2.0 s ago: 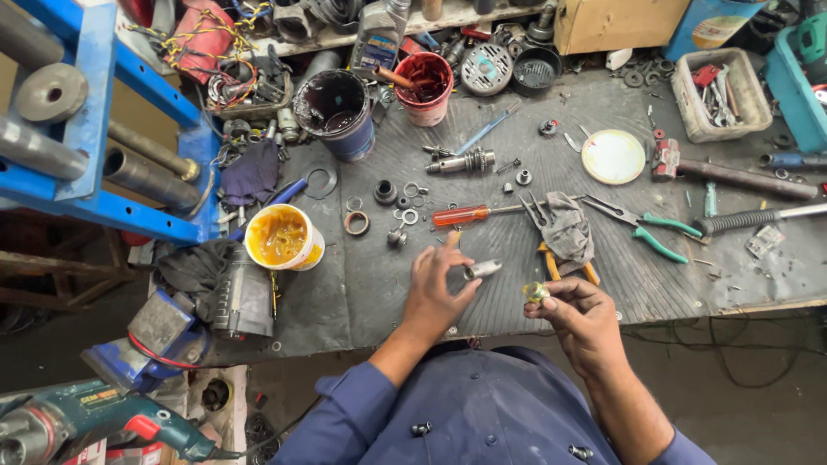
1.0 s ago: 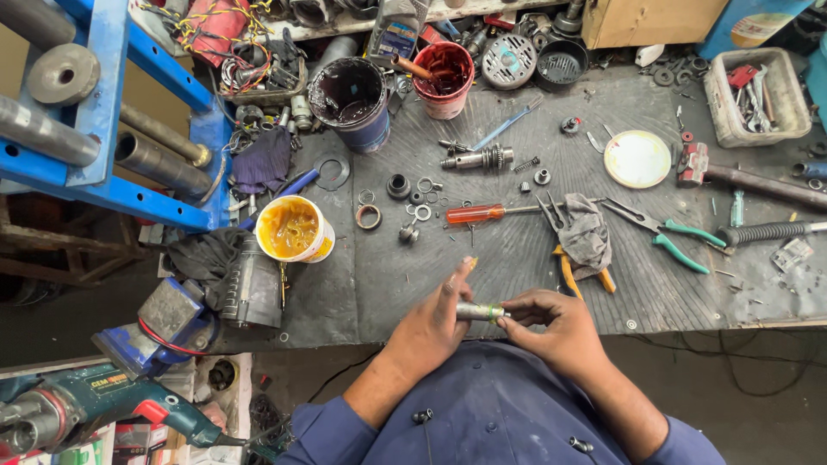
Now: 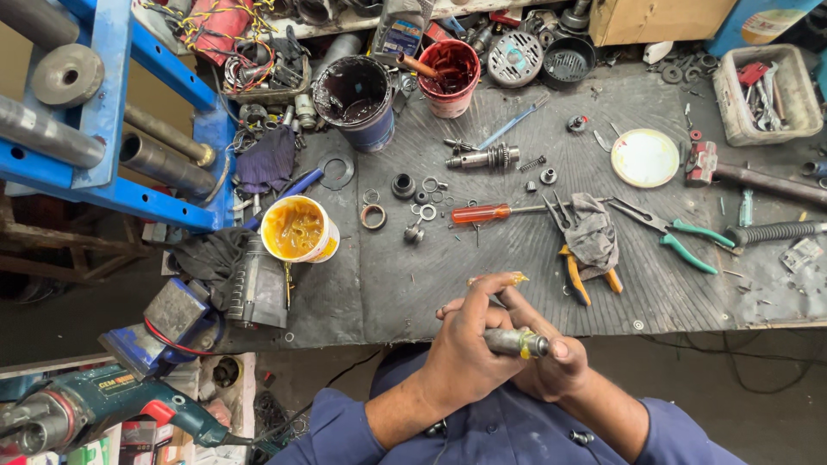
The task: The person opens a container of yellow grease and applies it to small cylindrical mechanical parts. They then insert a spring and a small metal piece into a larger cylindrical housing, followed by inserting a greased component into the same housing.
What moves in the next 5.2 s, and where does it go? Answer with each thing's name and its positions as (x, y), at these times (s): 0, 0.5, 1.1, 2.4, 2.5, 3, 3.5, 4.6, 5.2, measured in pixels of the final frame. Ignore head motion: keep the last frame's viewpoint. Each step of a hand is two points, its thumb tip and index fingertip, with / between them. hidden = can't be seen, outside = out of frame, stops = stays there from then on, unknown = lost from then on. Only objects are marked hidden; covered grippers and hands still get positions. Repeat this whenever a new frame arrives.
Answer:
silver hollow piston cylinder: (505, 342) (512, 350) (507, 359) (507, 385) (505, 386) (494, 373) (492, 367) (481, 322) (482, 328)
small greased metal striker: (538, 346) (537, 352) (528, 362) hidden hidden hidden hidden (489, 315) hidden
left hand: (529, 349)/(512, 278) (540, 351)/(518, 289) (527, 365)/(519, 304) (528, 391)/(534, 337) (528, 391)/(535, 337) (518, 373)/(519, 310) (516, 368)/(515, 302) (488, 338)/(440, 273) (491, 342)/(443, 278)
right hand: (555, 349)/(474, 278) (551, 352)/(473, 296) (543, 363)/(463, 305) (518, 392)/(485, 331) (514, 392)/(485, 330) (506, 379)/(476, 311) (500, 375)/(472, 307) (591, 351)/(488, 308) (497, 409)/(500, 298)

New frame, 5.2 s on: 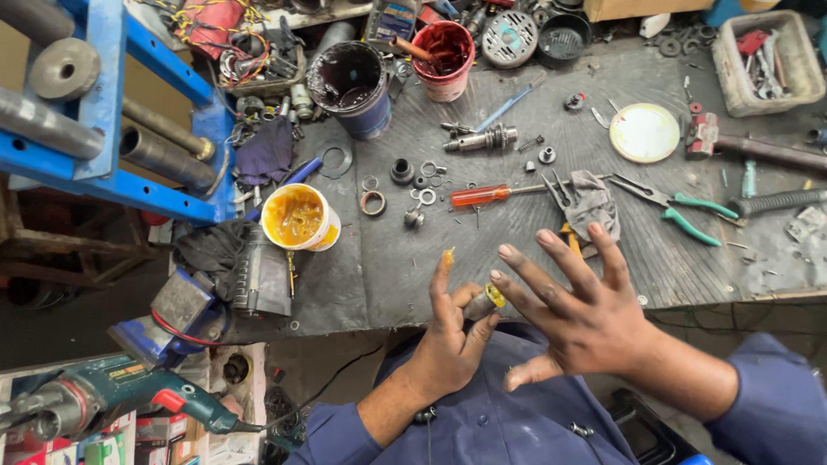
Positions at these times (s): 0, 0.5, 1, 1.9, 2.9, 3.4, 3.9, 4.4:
silver hollow piston cylinder: (483, 302) (479, 307) (477, 310) (513, 279) (511, 283) (504, 277) (500, 242) (500, 242)
grey cloth rag: (592, 204) (592, 204) (592, 204) (592, 204) (592, 204) (592, 204) (586, 196) (525, 256)
left hand: (493, 318)/(443, 257) (489, 324)/(438, 260) (491, 322)/(430, 264) (455, 302)/(501, 281) (462, 309)/(511, 281) (435, 290)/(487, 277) (437, 287)/(450, 244) (529, 291)/(509, 235)
right hand: (500, 382)/(500, 271) (473, 328)/(506, 213) (493, 327)/(497, 236) (514, 292)/(509, 267) (512, 297)/(505, 274) (503, 288)/(492, 269) (579, 226)/(598, 202) (594, 274)/(530, 253)

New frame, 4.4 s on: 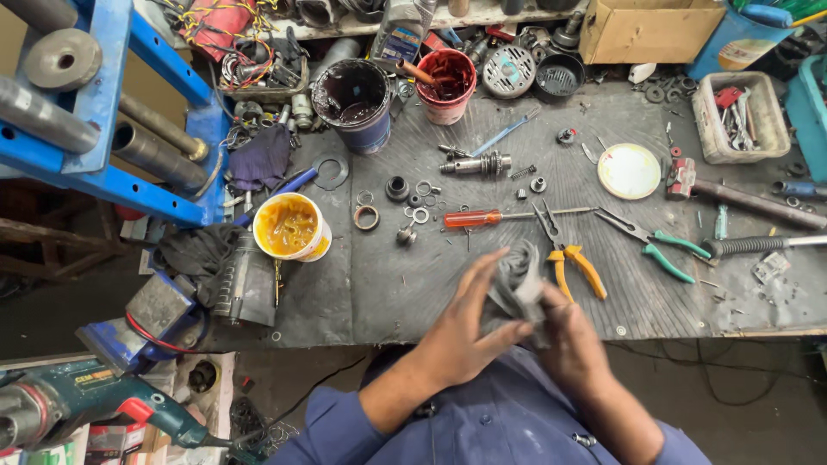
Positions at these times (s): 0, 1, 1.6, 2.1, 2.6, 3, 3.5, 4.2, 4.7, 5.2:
grey cloth rag: (517, 284) (431, 333) (243, 412) (349, 442) outside (368, 447) (377, 417) (388, 380) (415, 302) (416, 288)
left hand: (517, 318)/(501, 262) (412, 426)/(410, 377) (289, 406)/(297, 343) (363, 395)/(366, 403) outside outside/(350, 464) (362, 370)/(392, 387) (376, 381)/(413, 380) (411, 376)/(402, 351) (417, 271)/(418, 267)
right hand: (579, 305)/(518, 280) (463, 282)/(441, 286) (403, 402)/(343, 375) outside/(340, 428) outside/(373, 455) (451, 407)/(392, 370) outside/(410, 384) (404, 374)/(392, 350) (477, 293)/(423, 279) (480, 365)/(439, 328)

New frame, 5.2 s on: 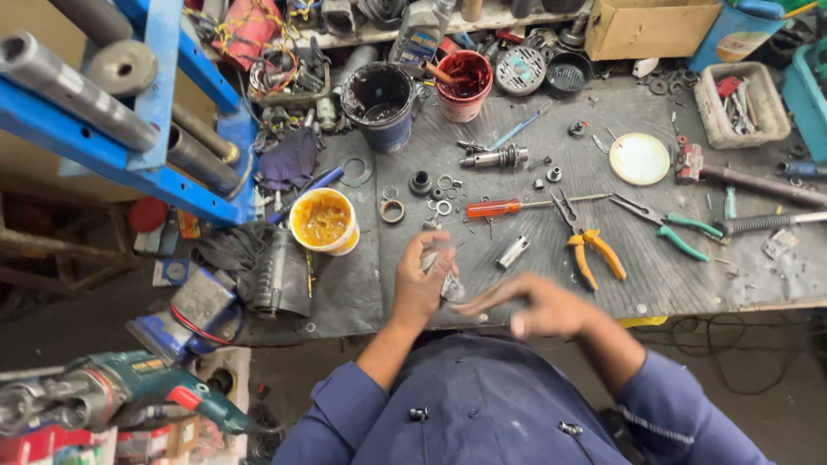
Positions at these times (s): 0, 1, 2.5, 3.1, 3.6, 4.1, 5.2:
grey cloth rag: (446, 275) (416, 275) stops
round flanged metal bushing: (554, 174) hidden hidden hidden (458, 289) hidden hidden
left hand: (447, 258)/(446, 255) (514, 224)/(512, 207) (437, 311)/(430, 272) (338, 377)/(341, 354) (292, 417)/(301, 393) (291, 404)/(298, 382) (277, 381)/(283, 364)
right hand: (517, 338)/(472, 310) (542, 160)/(532, 148) (501, 234)/(506, 217) (439, 289)/(444, 279) (471, 291)/(475, 275) (417, 290)/(408, 271) (332, 216)/(342, 206)

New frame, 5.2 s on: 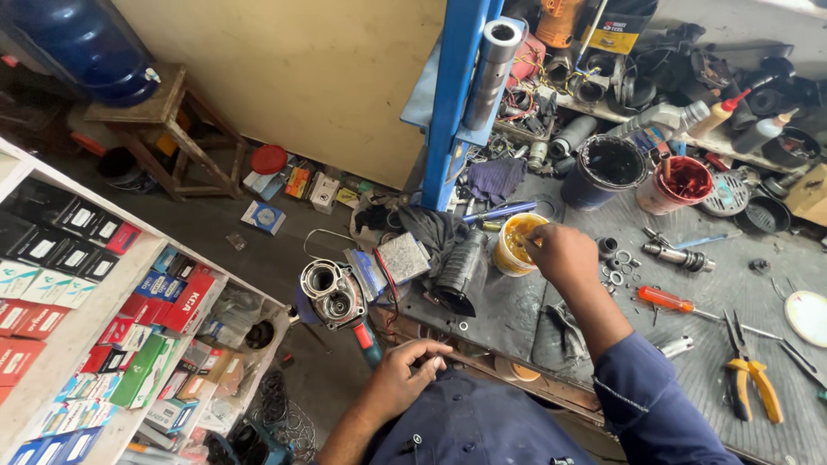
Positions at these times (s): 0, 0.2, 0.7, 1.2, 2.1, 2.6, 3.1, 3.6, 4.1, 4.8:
small coil spring: hidden hidden hidden hidden (543, 244) (552, 266) (564, 280) (555, 283) (553, 278) (559, 286)
left hand: (438, 362)/(447, 350) (438, 364)/(448, 351) (439, 366)/(449, 355) (440, 375)/(452, 366) (468, 355)/(470, 327) (572, 322)/(530, 257) (572, 342)/(538, 271) (561, 306)/(549, 269) (560, 329)/(554, 280) (528, 296)/(512, 257)
right hand: (524, 243)/(533, 239) (524, 243)/(533, 241) (524, 243)/(531, 239) (529, 241)/(539, 235) (558, 245)/(559, 246) (572, 270)/(571, 276) (574, 282)/(579, 285) (567, 283)/(571, 283) (572, 279)/(575, 283) (577, 288)/(581, 293)

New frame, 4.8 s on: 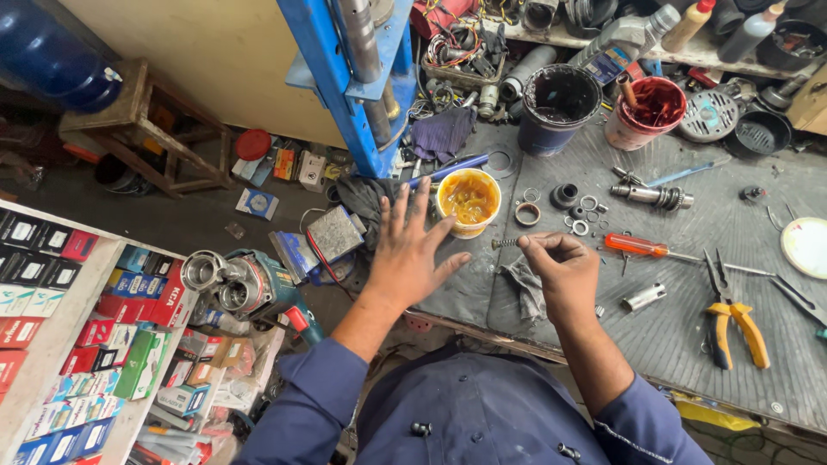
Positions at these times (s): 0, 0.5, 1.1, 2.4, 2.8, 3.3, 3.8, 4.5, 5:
small coil spring: (508, 242) (504, 243) (355, 272) (254, 291) (265, 289) (278, 287) (359, 295) (363, 299) (349, 303)
left hand: (467, 257)/(450, 217) (434, 218)/(456, 204) (367, 354)/(383, 313) (188, 354)/(202, 319) (187, 355)/(201, 320) (203, 357)/(214, 324) (231, 368)/(222, 319) (238, 361)/(237, 315) (228, 358)/(230, 306)
right hand: (527, 242)/(532, 247) (525, 243)/(530, 247) (375, 272)/(380, 267) (267, 295)/(262, 288) (240, 306)/(228, 299) (294, 294)/(296, 296) (363, 298)/(373, 298) (370, 300)/(380, 303) (356, 303)/(368, 306)

